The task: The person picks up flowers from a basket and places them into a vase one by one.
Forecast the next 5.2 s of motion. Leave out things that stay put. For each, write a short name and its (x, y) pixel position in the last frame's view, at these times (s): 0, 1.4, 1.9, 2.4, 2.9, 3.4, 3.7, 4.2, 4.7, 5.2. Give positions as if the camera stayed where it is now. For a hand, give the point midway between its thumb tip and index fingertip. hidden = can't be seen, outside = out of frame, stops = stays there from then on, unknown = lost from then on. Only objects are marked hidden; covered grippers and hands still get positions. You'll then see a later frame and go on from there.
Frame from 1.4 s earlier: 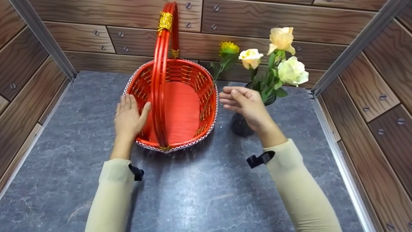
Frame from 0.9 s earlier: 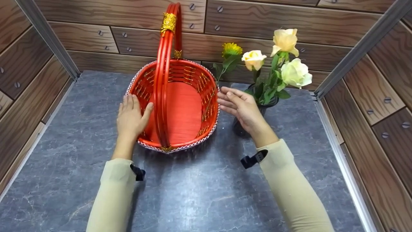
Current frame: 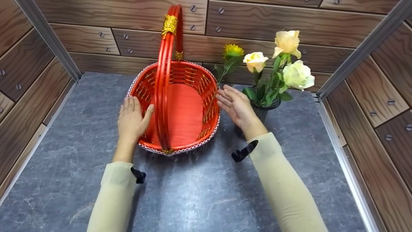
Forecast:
yellow sunflower with green stem: (225, 72) (225, 72) (225, 72) (224, 72) (224, 70) (218, 68) (216, 68) (214, 68) (214, 68) (214, 65)
right hand: (230, 92) (235, 85) (234, 84) (230, 82) (230, 82) (224, 84) (219, 89) (214, 91) stops

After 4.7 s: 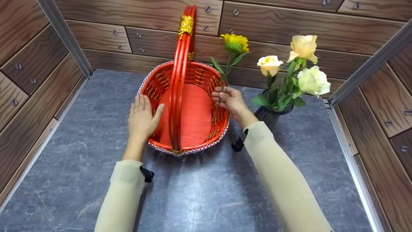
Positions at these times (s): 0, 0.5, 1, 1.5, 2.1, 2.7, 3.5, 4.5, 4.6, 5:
yellow sunflower with green stem: (227, 70) (227, 67) (230, 62) (239, 62) (261, 62) (289, 54) (322, 42) (305, 47) (304, 49) (298, 59)
right hand: (223, 95) (222, 93) (223, 89) (232, 89) (250, 88) (273, 81) (298, 70) (291, 76) (290, 78) (286, 85)

